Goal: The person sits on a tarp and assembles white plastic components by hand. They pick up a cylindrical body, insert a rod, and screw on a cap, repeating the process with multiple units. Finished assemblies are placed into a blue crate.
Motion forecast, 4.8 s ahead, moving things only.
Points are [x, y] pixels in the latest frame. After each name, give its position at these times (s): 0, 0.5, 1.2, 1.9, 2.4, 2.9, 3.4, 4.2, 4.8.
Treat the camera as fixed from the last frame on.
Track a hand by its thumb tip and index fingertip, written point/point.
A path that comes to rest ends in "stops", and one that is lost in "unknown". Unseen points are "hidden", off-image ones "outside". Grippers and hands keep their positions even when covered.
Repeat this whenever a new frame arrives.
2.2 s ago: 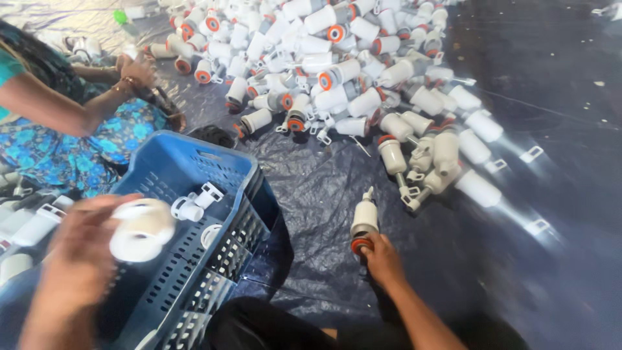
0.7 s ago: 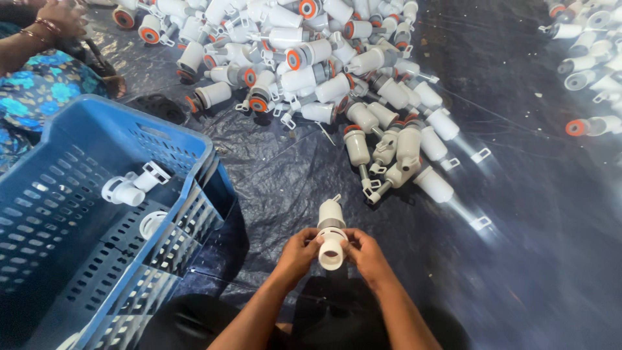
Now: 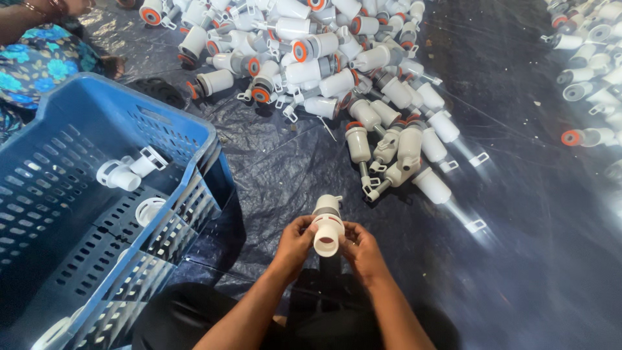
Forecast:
white cylindrical valve body with rod and orange seal: [328, 207] [325, 206] [323, 208] [320, 207] [319, 210] stops
white slotted cap with threaded outlet: [327, 237] [335, 242] [333, 250] [329, 250] [332, 253] [333, 249] [330, 256] [329, 254] [330, 259]
left hand: [316, 223]/[320, 219] [328, 237]/[325, 225] [326, 243]/[325, 228] [328, 238]/[322, 229] [329, 239]/[324, 234] [328, 237]/[324, 228] [335, 245]/[325, 238] [327, 239]/[323, 232] [334, 251]/[328, 237]
right hand: [338, 233]/[336, 224] [342, 231]/[339, 224] [338, 238]/[336, 229] [333, 239]/[336, 228] [334, 238]/[334, 232] [339, 238]/[337, 229] [328, 243]/[332, 233] stops

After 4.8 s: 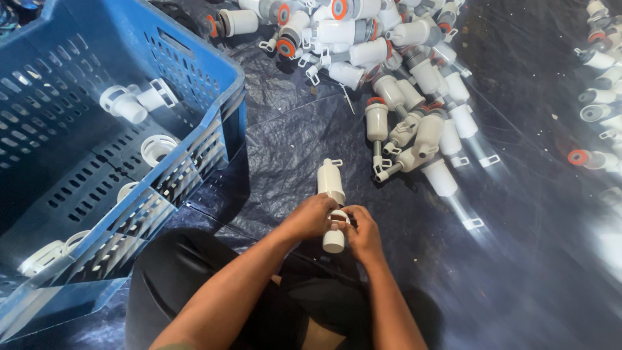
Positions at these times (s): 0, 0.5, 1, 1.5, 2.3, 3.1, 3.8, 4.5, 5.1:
white cylindrical valve body with rod and orange seal: [330, 181] [332, 181] [333, 179] [336, 181] [339, 177] [337, 180] [335, 182] [389, 151] [326, 174]
white slotted cap with threaded outlet: [335, 233] [334, 233] [336, 229] [335, 229] [341, 217] [332, 226] [336, 222] [361, 213] [338, 215]
left hand: [342, 226]/[337, 212] [343, 221]/[333, 212] [346, 218]/[338, 205] [342, 213]/[335, 202] [333, 211]/[330, 198] [334, 215]/[328, 204] [334, 210]/[331, 200] [348, 227]/[358, 207] [340, 197]/[320, 159]
right hand: [340, 220]/[343, 211] [340, 217]/[341, 209] [336, 215]/[345, 205] [338, 212]/[344, 203] [351, 209]/[350, 199] [334, 213]/[341, 207] [349, 213]/[348, 205] [343, 225]/[343, 210] [320, 220]/[338, 201]

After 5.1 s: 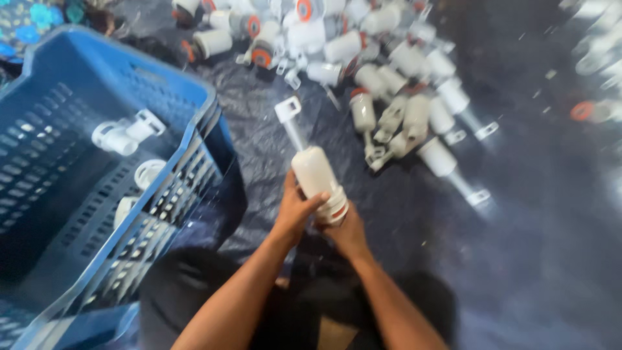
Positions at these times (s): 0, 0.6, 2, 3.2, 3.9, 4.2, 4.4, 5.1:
white cylindrical valve body with rod and orange seal: [314, 172] [298, 174] [298, 177] [308, 182] [320, 188] [314, 181] [314, 180] [302, 186]
white slotted cap with threaded outlet: [333, 210] [319, 209] [315, 219] [322, 220] [327, 232] [324, 225] stops
left hand: [329, 192]/[306, 160] [319, 198]/[302, 171] [318, 205]/[318, 185] [328, 215]/[329, 191] [329, 220]/[344, 211] [328, 211]/[340, 203] [328, 209]/[335, 199] [324, 205]/[303, 190]
right hand: [317, 218]/[332, 196] [300, 215]/[321, 207] [294, 231]/[299, 222] [302, 226]/[314, 203] [313, 249]/[307, 224] [307, 241]/[306, 227] [304, 236]/[306, 228] [304, 227]/[312, 222]

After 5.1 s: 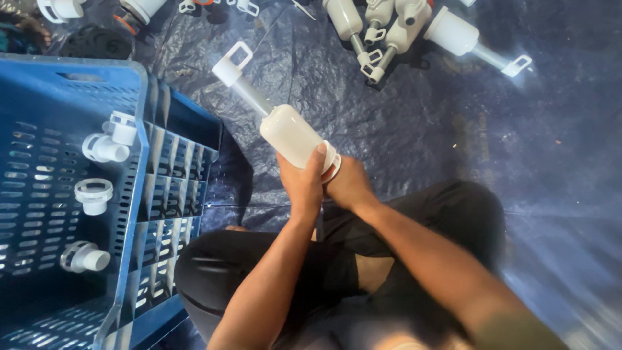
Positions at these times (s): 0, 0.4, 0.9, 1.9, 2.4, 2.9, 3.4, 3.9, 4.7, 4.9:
white cylindrical valve body with rod and orange seal: [293, 137] [291, 129] [281, 143] [280, 142] [296, 135] [284, 133] [282, 133] [282, 132] [299, 146] [304, 135]
white slotted cap with threaded outlet: [328, 165] [323, 168] [318, 171] [321, 168] [322, 174] [319, 165] [315, 163] [314, 157] [314, 181] [318, 178]
left hand: [318, 148]/[296, 140] [309, 146]/[316, 129] [307, 143]/[273, 130] [303, 140]/[275, 122] [307, 152]/[313, 121] [297, 141]/[294, 115] [298, 135]/[277, 107] [291, 128]/[270, 101] [313, 149]/[303, 115] [299, 151]/[311, 112]
right hand: [313, 177]/[321, 168] [318, 191]/[314, 180] [306, 193]/[310, 177] [305, 178]/[314, 156] [312, 192]/[311, 172] [304, 179]/[310, 159] [300, 176]/[306, 155] [300, 168]/[310, 150] [305, 198]/[301, 180] [321, 195]/[308, 186]

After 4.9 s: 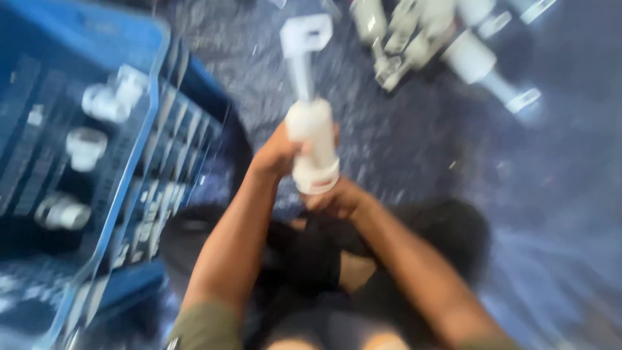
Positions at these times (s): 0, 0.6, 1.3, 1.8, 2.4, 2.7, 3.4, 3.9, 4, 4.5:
white cylindrical valve body with rod and orange seal: [312, 133] [311, 122] [318, 126] [327, 129] [321, 121] [317, 125] [322, 132] [311, 123] [314, 118] [318, 128]
white slotted cap with threaded outlet: [317, 178] [326, 160] [330, 168] [324, 178] [326, 167] [332, 163] [323, 175] [318, 168] [323, 162] [330, 169]
left hand: [308, 148]/[325, 113] [329, 117]/[299, 105] [336, 125]/[313, 108] [313, 147]/[344, 121] [311, 122]/[329, 109] [339, 131]/[318, 108] [318, 141]/[342, 128] [312, 121]/[329, 110] [320, 124]/[319, 99] [332, 132]/[309, 102]
right hand: [314, 195]/[303, 184] [307, 172]/[312, 163] [315, 177]/[316, 163] [321, 206]/[312, 189] [321, 190]/[314, 182] [320, 175]/[323, 167] [323, 200]/[311, 192] [316, 182]/[305, 178] [314, 181]/[308, 172] [323, 176]/[317, 163]

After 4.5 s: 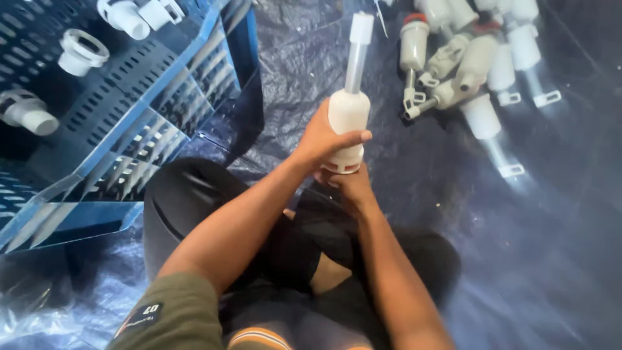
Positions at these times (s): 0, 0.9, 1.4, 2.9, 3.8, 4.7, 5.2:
white cylindrical valve body with rod and orange seal: [349, 120] [356, 120] [336, 116] [423, 147] [419, 110] [348, 165] [351, 156]
white slotted cap with threaded outlet: [343, 162] [346, 158] [340, 147] [400, 186] [393, 161] [378, 188] [368, 182]
left hand: [368, 129]/[354, 91] [360, 130]/[373, 105] [251, 183]/[228, 165] [231, 181]/[220, 158] [190, 246]/[164, 187] [7, 197]/[1, 194] outside
right hand: [329, 166]/[328, 152] [330, 176]/[331, 162] [324, 159]/[330, 151] [382, 186]/[385, 182] [372, 162]/[380, 151] [357, 184]/[374, 168] [353, 190]/[376, 175]

